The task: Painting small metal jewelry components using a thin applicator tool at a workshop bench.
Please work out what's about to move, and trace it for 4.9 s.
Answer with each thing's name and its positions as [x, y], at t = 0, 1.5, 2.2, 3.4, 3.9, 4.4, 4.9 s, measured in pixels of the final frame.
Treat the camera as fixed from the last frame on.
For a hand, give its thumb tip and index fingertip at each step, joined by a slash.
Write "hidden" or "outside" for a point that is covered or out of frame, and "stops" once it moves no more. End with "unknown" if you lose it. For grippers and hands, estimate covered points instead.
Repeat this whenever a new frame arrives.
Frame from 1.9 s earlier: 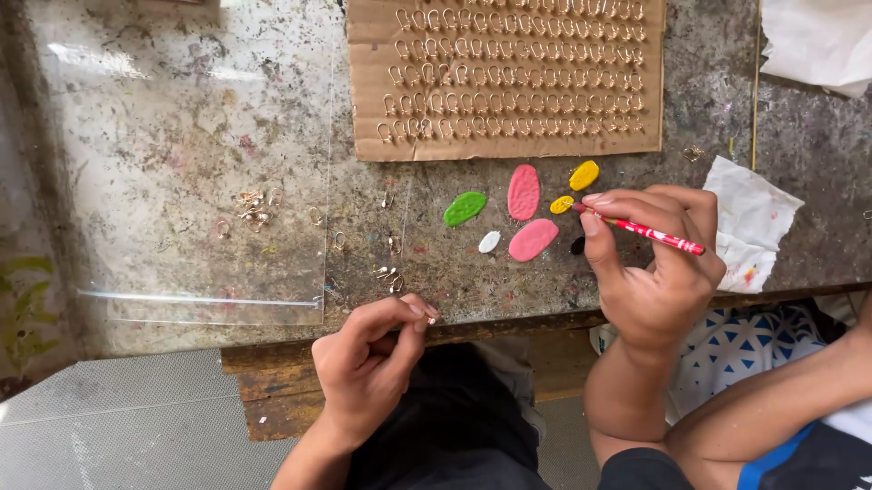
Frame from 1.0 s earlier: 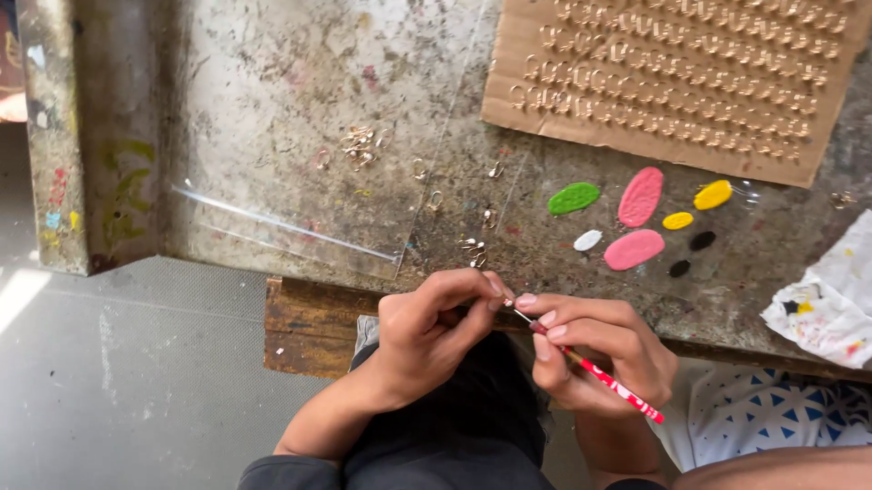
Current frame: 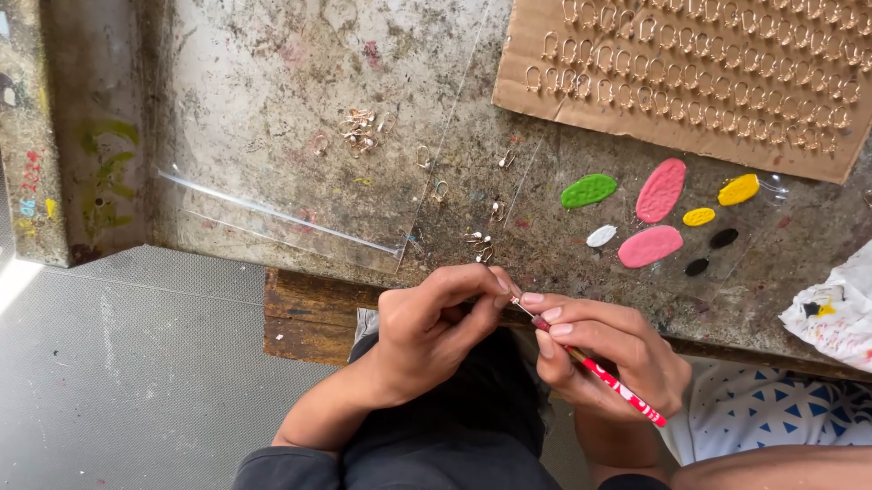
red and white thin applicator tool: [591, 365] [591, 363] [591, 364] [587, 364] [587, 365] [589, 366] [583, 390]
right hand: [547, 328]/[557, 331] [546, 330]/[559, 331] [545, 333]/[561, 333] [544, 334]/[557, 333] [543, 333]/[558, 334] [544, 335]/[561, 334] [537, 356]/[554, 355]

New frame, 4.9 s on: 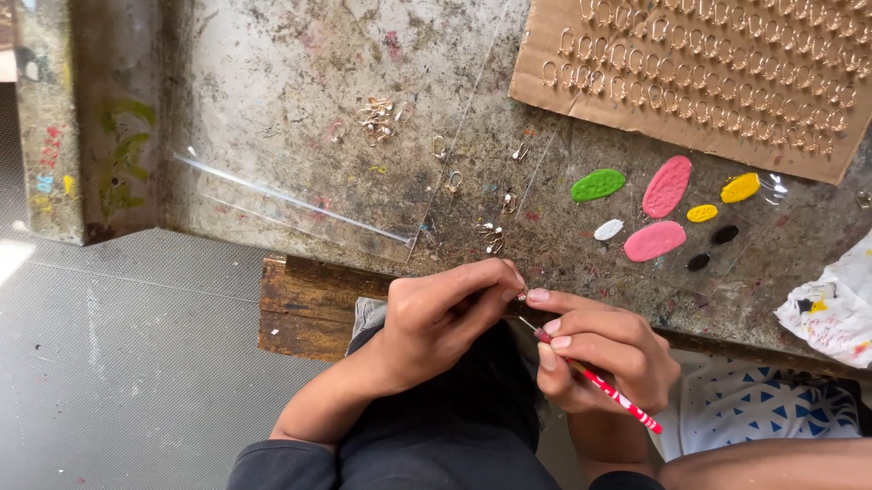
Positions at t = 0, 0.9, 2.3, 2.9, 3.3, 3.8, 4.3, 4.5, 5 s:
red and white thin applicator tool: [591, 376] [605, 378] [833, 274] [815, 270] [712, 368] [624, 350] [617, 349] stops
small gold earring hook: [522, 297] [520, 319] [528, 302] stops
left hand: [508, 291]/[513, 286] [509, 318]/[515, 300] [515, 292]/[518, 297] stops
right hand: [546, 343]/[562, 343] [580, 352]/[604, 360] [785, 231]/[786, 241] [764, 227]/[772, 236] [642, 338]/[650, 343] [563, 318]/[578, 323] [559, 317]/[572, 323] stops

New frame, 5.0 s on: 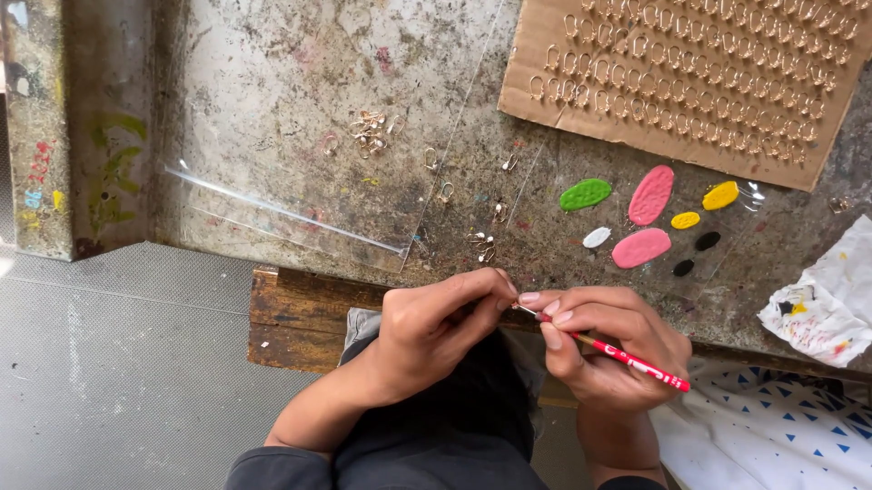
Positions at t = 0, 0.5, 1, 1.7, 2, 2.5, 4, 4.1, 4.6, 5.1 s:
red and white thin applicator tool: [604, 347] [638, 414] [704, 415] [692, 406] [688, 400] [689, 397] [697, 407] [698, 405] [743, 391] [810, 371]
small gold earring hook: [515, 305] [514, 314] [564, 398] hidden hidden hidden hidden hidden hidden hidden
small gold earring hook: hidden hidden hidden hidden hidden hidden hidden [498, 274] [520, 319] [542, 363]
left hand: [502, 301]/[505, 292] [500, 308]/[504, 306] [531, 404]/[539, 367] outside outside outside [487, 266]/[485, 262] [483, 264]/[484, 265] [537, 374]/[562, 377] [527, 352]/[538, 358]
right hand: [545, 313]/[560, 321] [597, 381]/[610, 380] [675, 375]/[685, 381] [661, 362]/[676, 371] [658, 359]/[673, 367] [658, 357]/[675, 370] [679, 366]/[685, 369] [678, 364]/[686, 368] [720, 356]/[727, 346] [785, 337]/[798, 345]

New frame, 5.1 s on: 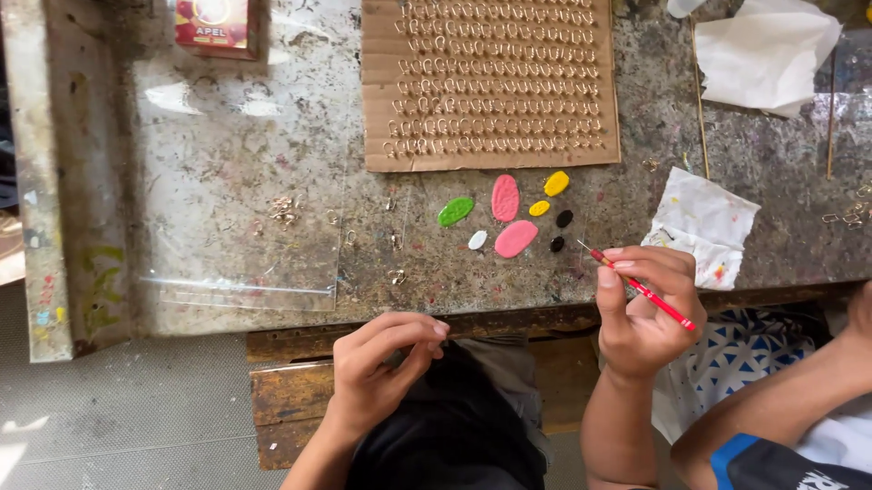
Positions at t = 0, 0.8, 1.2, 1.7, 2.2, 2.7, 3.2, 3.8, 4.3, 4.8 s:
red and white thin applicator tool: [636, 286] [679, 320] [670, 324] [656, 305] [557, 249] [541, 217] [551, 219] [497, 321] [489, 321] [487, 321]
small gold earring hook: [444, 342] [431, 339] [433, 343] [433, 341] [428, 331] [429, 325] [429, 326] [424, 308] stops
left hand: [431, 336]/[439, 338] [427, 337]/[420, 346] [425, 343]/[419, 347] [431, 348]/[424, 345] [422, 333]/[419, 328] [420, 328]/[420, 321] [420, 329]/[420, 321] [415, 309]/[413, 308] stops
right hand: [610, 266]/[624, 270] [672, 298]/[680, 313] [675, 301]/[669, 330] [636, 280]/[655, 285] [529, 228]/[540, 235] [515, 198]/[525, 203] [526, 200]/[537, 205] [457, 314]/[470, 309] [449, 308]/[461, 309] [450, 306]/[460, 310]

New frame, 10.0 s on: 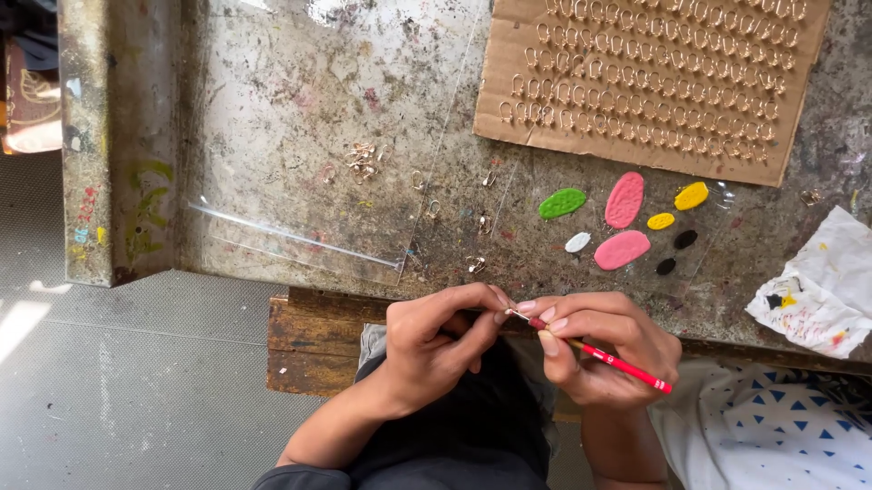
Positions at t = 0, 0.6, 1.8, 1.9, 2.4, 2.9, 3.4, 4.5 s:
red and white thin applicator tool: [591, 351] [592, 355] [583, 367] [579, 374] [652, 393] [857, 413] [821, 384] [753, 314]
small gold earring hook: [510, 312] [508, 314] [528, 358] [526, 364] [517, 364] [513, 341] [512, 340] [515, 325]
left hand: [498, 314]/[499, 310] [499, 314]/[500, 312] [501, 343]/[503, 332] [512, 350]/[512, 328] [512, 357]/[508, 350] [505, 333]/[505, 329] [506, 333]/[502, 331] [507, 319]/[506, 317]
right hand: [547, 324]/[556, 327] [549, 328]/[556, 332] [550, 331]/[534, 343] [546, 345]/[531, 360] [679, 405]/[663, 362] [848, 383]/[858, 375] [849, 389]/[855, 371] [715, 283]/[709, 280]

